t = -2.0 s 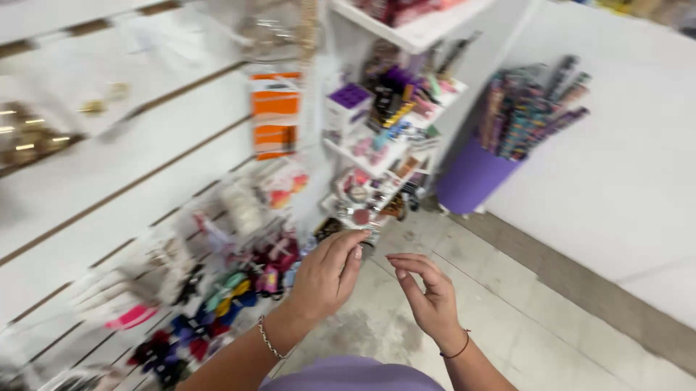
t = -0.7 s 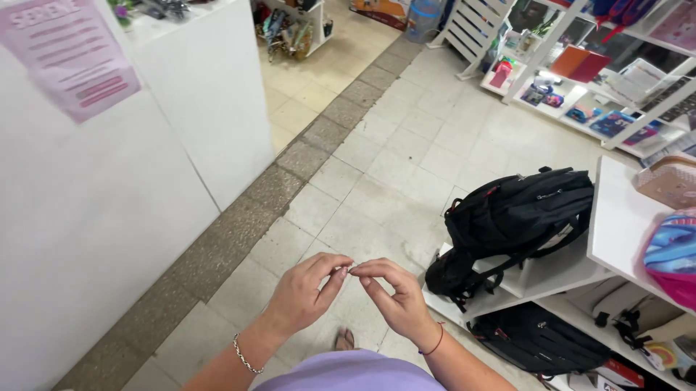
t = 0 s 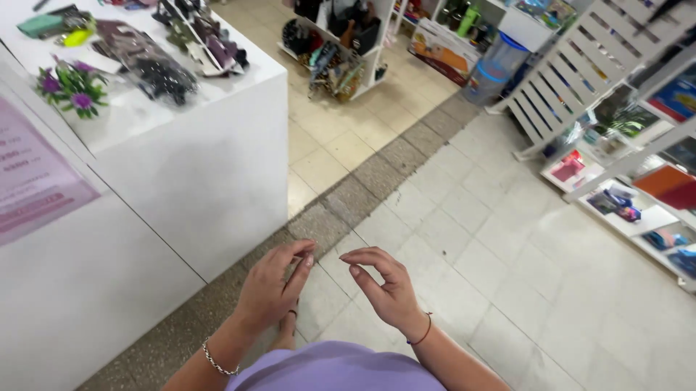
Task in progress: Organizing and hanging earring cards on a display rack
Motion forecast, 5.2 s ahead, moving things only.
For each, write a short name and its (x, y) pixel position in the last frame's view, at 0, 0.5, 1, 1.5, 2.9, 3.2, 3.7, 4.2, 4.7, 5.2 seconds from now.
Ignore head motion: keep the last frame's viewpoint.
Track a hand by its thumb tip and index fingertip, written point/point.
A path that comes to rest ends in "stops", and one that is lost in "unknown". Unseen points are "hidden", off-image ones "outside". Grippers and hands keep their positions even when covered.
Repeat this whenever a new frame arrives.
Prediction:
card with round white and gold earrings: hidden hidden outside outside outside outside outside outside outside (410, 18)
left hand: (309, 263)/(313, 246) (343, 79)/(345, 74) outside outside outside outside outside outside outside (410, 24)/(414, 20)
right hand: (354, 268)/(345, 261) (357, 84)/(351, 82) outside outside outside outside outside outside outside (405, 27)/(408, 23)

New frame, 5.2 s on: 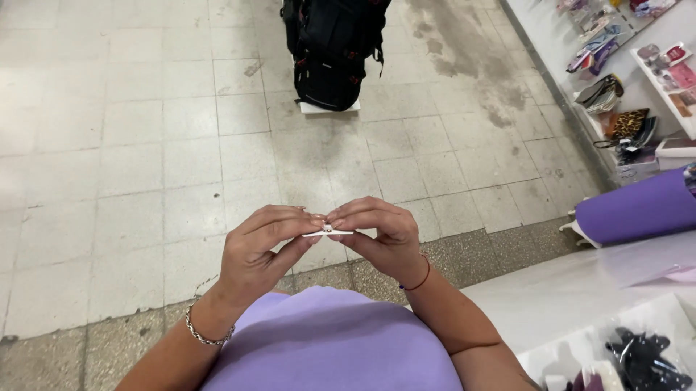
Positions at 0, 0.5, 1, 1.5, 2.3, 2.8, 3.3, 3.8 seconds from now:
card with round white and gold earrings: (327, 231) (425, 60) (527, 16) outside outside outside outside outside
left hand: (317, 235)/(319, 226) (421, 40)/(430, 28) (525, 3)/outside outside outside outside outside outside
right hand: (329, 236)/(335, 228) (425, 66)/(434, 54) (532, 14)/(537, 14) outside outside outside outside outside

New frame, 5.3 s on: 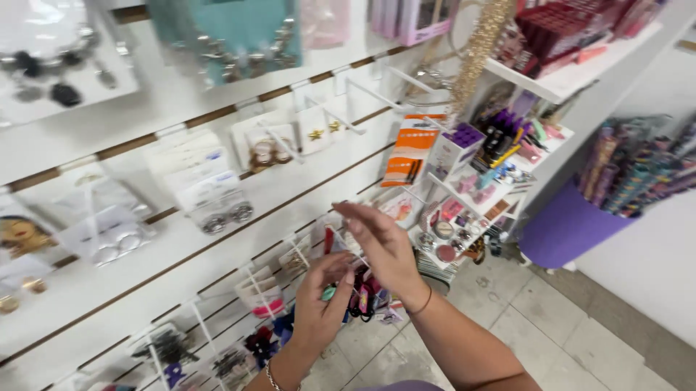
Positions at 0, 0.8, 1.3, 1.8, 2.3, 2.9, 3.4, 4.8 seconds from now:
left hand: (349, 274)/(347, 254) outside outside outside outside outside outside outside
right hand: (354, 224)/(342, 207) outside outside outside outside outside outside outside

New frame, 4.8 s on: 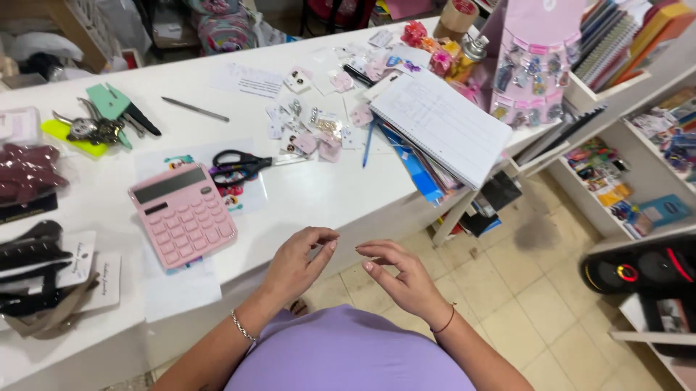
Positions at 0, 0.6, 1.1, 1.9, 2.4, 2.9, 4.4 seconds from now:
card with gold chain earrings: (328, 126) (328, 126) (317, 119) (318, 135) (317, 121) hidden (326, 127)
pink earring card: (328, 149) (325, 144) (320, 185) stops
left hand: (336, 245)/(338, 236) (309, 183)/(308, 176) (309, 147)/(304, 137) (314, 161)/(310, 158) (303, 147)/(295, 138) (285, 162)/(284, 163) (291, 156)/(293, 158)
right hand: (365, 264)/(359, 249) (333, 161)/(329, 149) (335, 127)/(330, 130) (314, 128)/(305, 103) (323, 121)/(320, 109) (306, 136)/(289, 122) (331, 112)/(325, 109)

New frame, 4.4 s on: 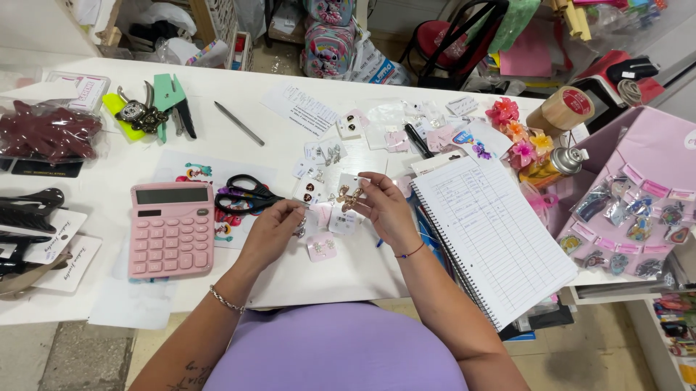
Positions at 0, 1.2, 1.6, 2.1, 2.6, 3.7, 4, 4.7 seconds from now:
card with gold chain earrings: (350, 193) outside outside outside outside outside outside outside
card with silver earrings: (301, 224) (229, 302) hidden hidden hidden hidden hidden hidden
left hand: (301, 211)/(306, 210) outside outside outside outside outside outside outside
right hand: (361, 182)/(357, 174) outside outside outside outside outside outside outside

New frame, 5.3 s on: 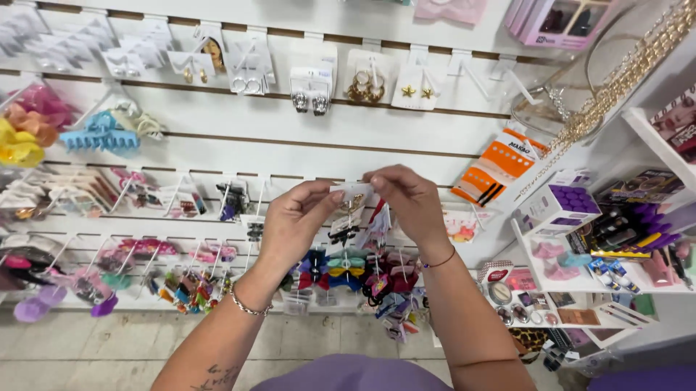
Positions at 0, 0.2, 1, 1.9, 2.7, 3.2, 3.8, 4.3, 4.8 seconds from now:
card with round white and gold earrings: (368, 83) (368, 83) (375, 104) (428, 130) (398, 148) (378, 145) (380, 138) (375, 138) (373, 131)
card with gold chain earrings: (352, 198) (337, 197) (342, 182) (379, 109) (381, 111) (382, 105) (379, 90) (377, 87) (375, 83)
left hand: (340, 198)/(337, 186) (324, 193)/(324, 183) (327, 180)/(330, 170) (360, 96)/(361, 90) (365, 98)/(365, 94) (372, 94)/(364, 98) (380, 81)/(369, 79) (369, 78)/(360, 76) (366, 72)/(358, 70)
right hand: (371, 177)/(370, 175) (385, 112)/(394, 94) (397, 95)/(398, 85) (454, 125)/(460, 115) (418, 133)/(421, 118) (394, 129)/(389, 104) (391, 119)/(388, 88) (384, 118)/(380, 87) (381, 114)/(376, 80)

